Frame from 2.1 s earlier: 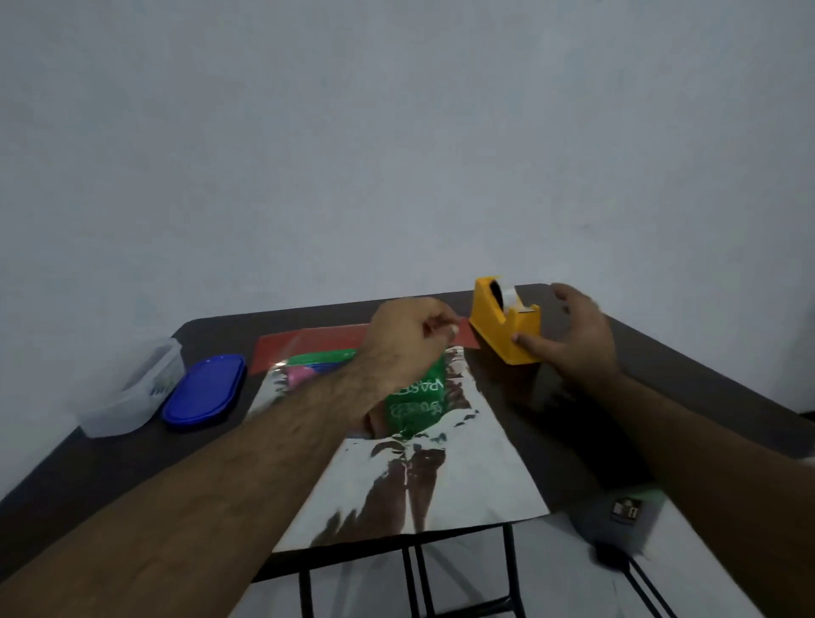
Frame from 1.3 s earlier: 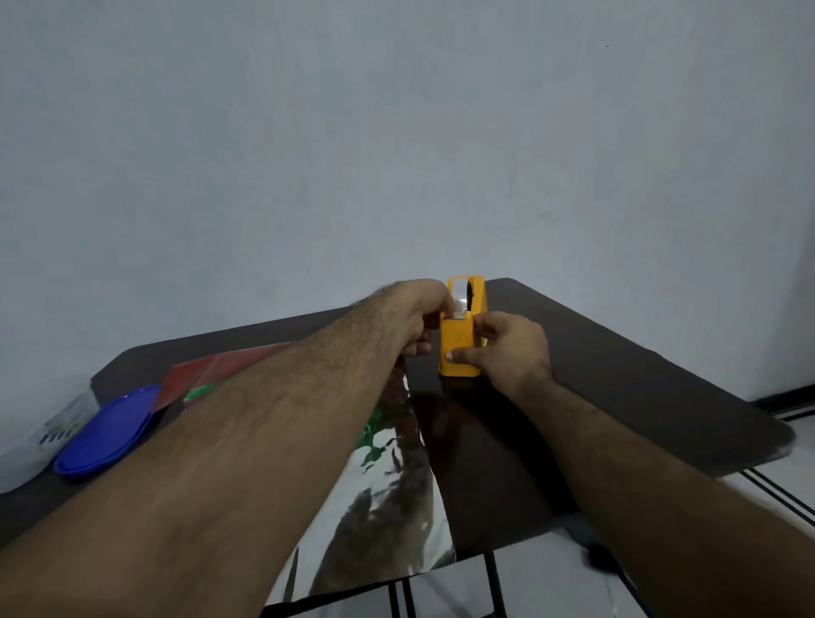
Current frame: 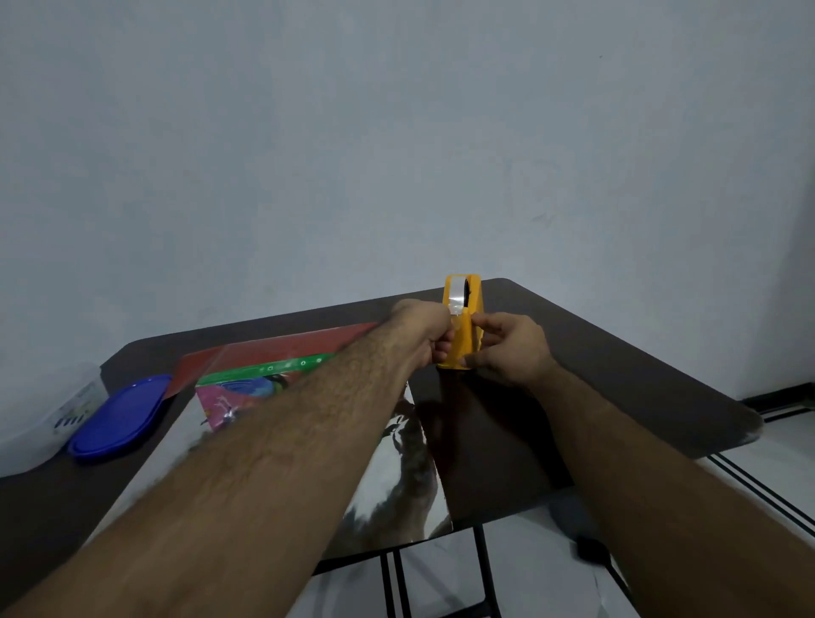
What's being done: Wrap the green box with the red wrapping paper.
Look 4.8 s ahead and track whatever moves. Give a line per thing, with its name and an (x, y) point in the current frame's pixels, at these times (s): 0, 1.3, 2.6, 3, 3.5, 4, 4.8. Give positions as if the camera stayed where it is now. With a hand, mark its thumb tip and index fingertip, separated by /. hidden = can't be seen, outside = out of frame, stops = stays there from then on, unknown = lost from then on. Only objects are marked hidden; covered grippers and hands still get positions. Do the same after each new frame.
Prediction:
piece of clear tape: (455, 320) (330, 333) (333, 350) (327, 350) hidden hidden hidden
left hand: (438, 329)/(450, 331) (321, 336)/(321, 337) (316, 349)/(303, 331) (316, 354)/(290, 336) (393, 292)/(388, 297) (448, 310)/(439, 311) (441, 324)/(434, 321)
right hand: (460, 368)/(475, 321) (356, 364)/(359, 347) (363, 364)/(367, 346) (362, 364)/(367, 344) (445, 312)/(478, 288) (447, 337)/(470, 317) (445, 334)/(466, 319)

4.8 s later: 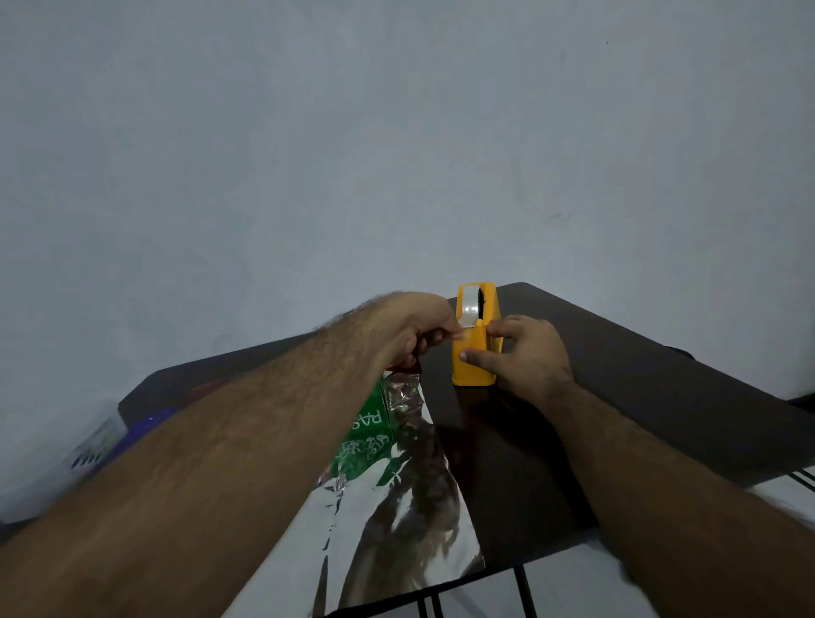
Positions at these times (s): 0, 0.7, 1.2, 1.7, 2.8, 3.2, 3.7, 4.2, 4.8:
piece of clear tape: (466, 327) (466, 349) (305, 343) (234, 360) (246, 366) (247, 384) (252, 395) (257, 395) hidden
left hand: (454, 339)/(446, 337) (463, 360)/(440, 352) (279, 347)/(285, 348) (183, 376)/(206, 373) (206, 411)/(219, 399) (204, 407)/(214, 399) (207, 412)/(219, 398) (211, 414)/(224, 398) (204, 417)/(221, 399)
right hand: (459, 351)/(482, 332) (469, 372)/(487, 331) (377, 324)/(375, 321) (219, 384)/(234, 380) (253, 370)/(260, 367) (262, 387)/(257, 376) (257, 401)/(254, 393) (278, 378)/(267, 382) (222, 378)/(243, 379)

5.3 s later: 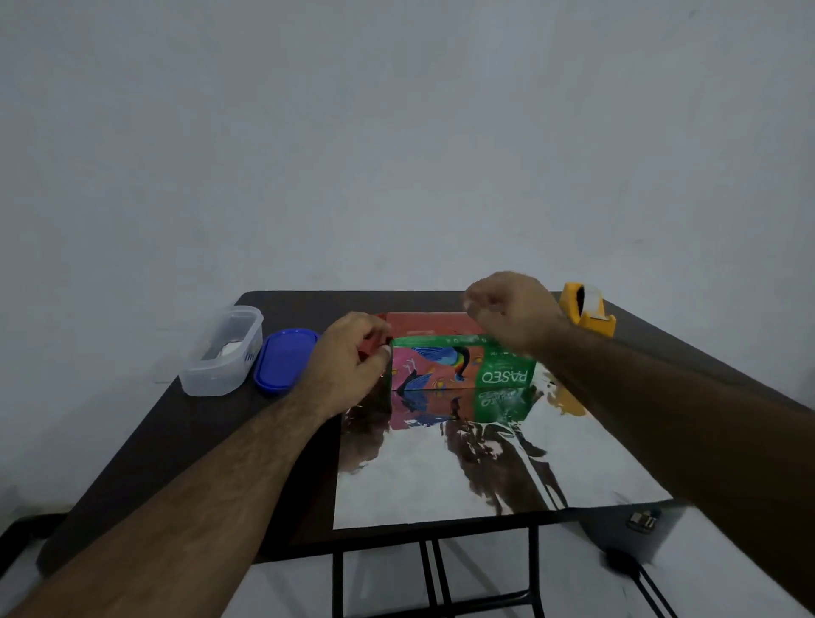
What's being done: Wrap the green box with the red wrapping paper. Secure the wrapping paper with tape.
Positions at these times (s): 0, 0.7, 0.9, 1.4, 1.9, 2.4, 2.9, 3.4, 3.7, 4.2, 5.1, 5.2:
green Paseo tissue box: (461, 364) (453, 364) (459, 365) (481, 387) (453, 367) (460, 366) (439, 363) (439, 363) (439, 363) (439, 363) hidden hidden
red foil wrapping paper: (474, 433) (466, 433) (472, 431) (495, 398) (466, 411) (453, 411) (442, 403) (449, 409) (447, 398) (463, 380) (497, 440) (499, 443)
left hand: (384, 346)/(387, 324) (429, 352)/(410, 327) (457, 291)/(418, 266) (464, 301)/(432, 294) (424, 446)/(429, 329) (426, 460)/(417, 331) (350, 338)/(353, 312) (368, 360)/(362, 339) (366, 355)/(357, 340) (360, 321)/(362, 315) (348, 423)/(370, 352) (417, 453)/(426, 347)
right hand: (466, 300)/(467, 303) (483, 367)/(488, 345) (485, 352)/(508, 365) (465, 284)/(473, 327) (478, 387)/(462, 373) (552, 336)/(522, 336) (486, 325)/(473, 327) (497, 359)/(485, 344) (495, 360)/(498, 344) (534, 317)/(545, 301) (592, 445)/(559, 376) (554, 481)/(510, 368)

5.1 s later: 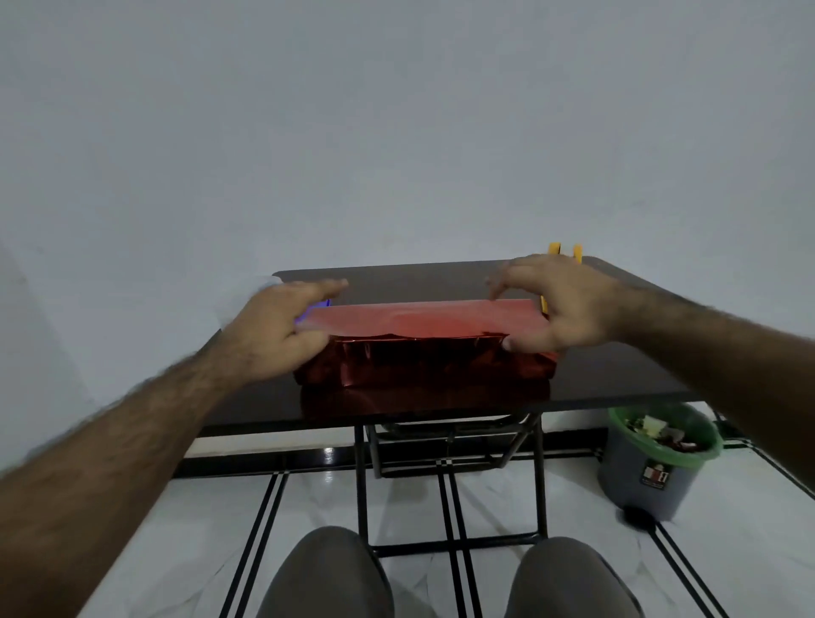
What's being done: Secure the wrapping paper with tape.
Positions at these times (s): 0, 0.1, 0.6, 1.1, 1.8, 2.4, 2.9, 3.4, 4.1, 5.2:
red foil wrapping paper: (427, 339) (426, 339) (422, 334) (420, 309) (418, 298) (417, 294) (406, 295) stops
piece of clear tape: hidden hidden hidden hidden hidden hidden hidden hidden (566, 268) (552, 284)
left hand: (322, 332)/(345, 288) (370, 350)/(383, 280) (396, 355)/(394, 325) (404, 326)/(400, 291) (411, 304)/(408, 296) (410, 295)/(408, 286) (408, 295)/(406, 288) (410, 296)/(408, 289) (405, 296)/(404, 289) (403, 297)/(401, 289)
right hand: (504, 344)/(494, 301) (468, 366)/(456, 298) (465, 354)/(457, 329) (471, 332)/(448, 300) (443, 313)/(441, 296) (445, 316)/(444, 294) (576, 270)/(586, 276) (568, 275)/(578, 274) (574, 280)/(582, 273) (550, 284)/(555, 291)

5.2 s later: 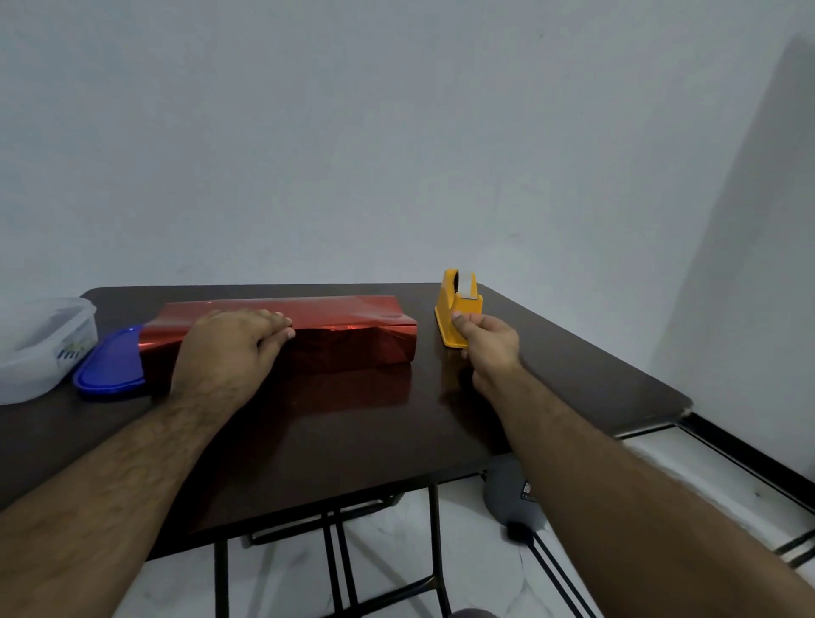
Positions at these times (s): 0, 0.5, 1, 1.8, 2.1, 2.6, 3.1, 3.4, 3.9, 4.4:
piece of clear tape: (456, 315) (335, 319) (287, 327) (288, 329) (293, 328) (292, 334) hidden hidden hidden hidden
left hand: (283, 330)/(281, 320) (281, 328)/(286, 316) (273, 329)/(284, 317) (277, 326)/(284, 312) (277, 326)/(283, 313) (275, 325)/(279, 311) (275, 326)/(279, 310) (274, 323)/(280, 309) stops
right hand: (455, 315)/(459, 322) (340, 320)/(345, 318) (292, 330)/(291, 335) (294, 341)/(297, 338) (291, 338)/(302, 349) (284, 346)/(301, 359) (299, 332)/(299, 324) (299, 334)/(303, 320) (293, 345)/(294, 320) (367, 317)/(386, 296)

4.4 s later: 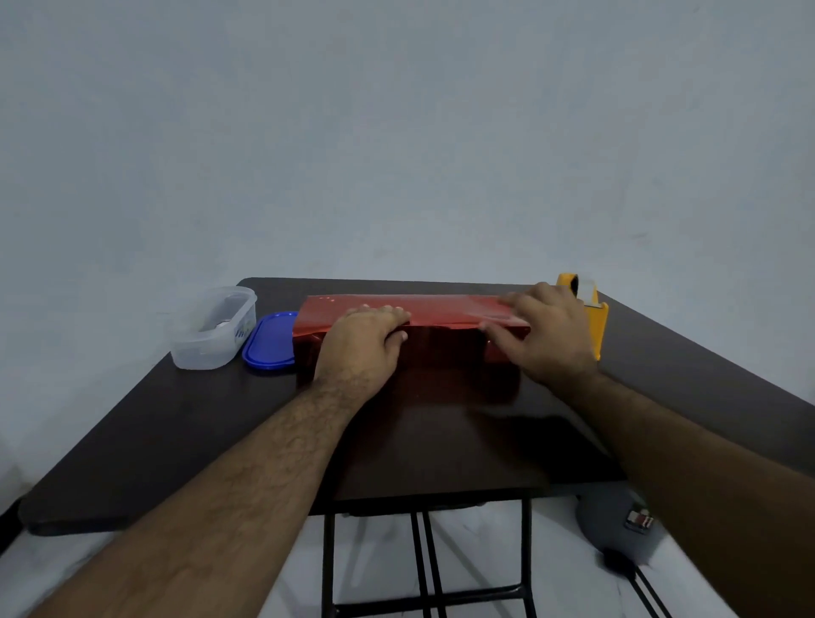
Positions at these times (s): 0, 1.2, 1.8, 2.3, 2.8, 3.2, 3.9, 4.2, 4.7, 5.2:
piece of clear tape: hidden hidden (594, 316) (583, 325) (530, 316) (521, 304) (453, 286) (443, 299) (469, 327) (469, 329)
left hand: (399, 327)/(403, 302) (583, 316)/(569, 304) (565, 331)/(567, 310) (555, 300)/(557, 282) (537, 319)/(525, 309) (520, 301)/(519, 300) (436, 299)/(442, 297) (432, 305)/(435, 310) (455, 326)/(456, 334) (453, 321)/(454, 331)
right hand: (487, 321)/(505, 300) (601, 300)/(611, 298) (598, 315)/(598, 325) (587, 325)/(585, 333) (538, 314)/(535, 316) (524, 302)/(531, 311) (486, 327)/(467, 313) (488, 327)/(483, 311) stops

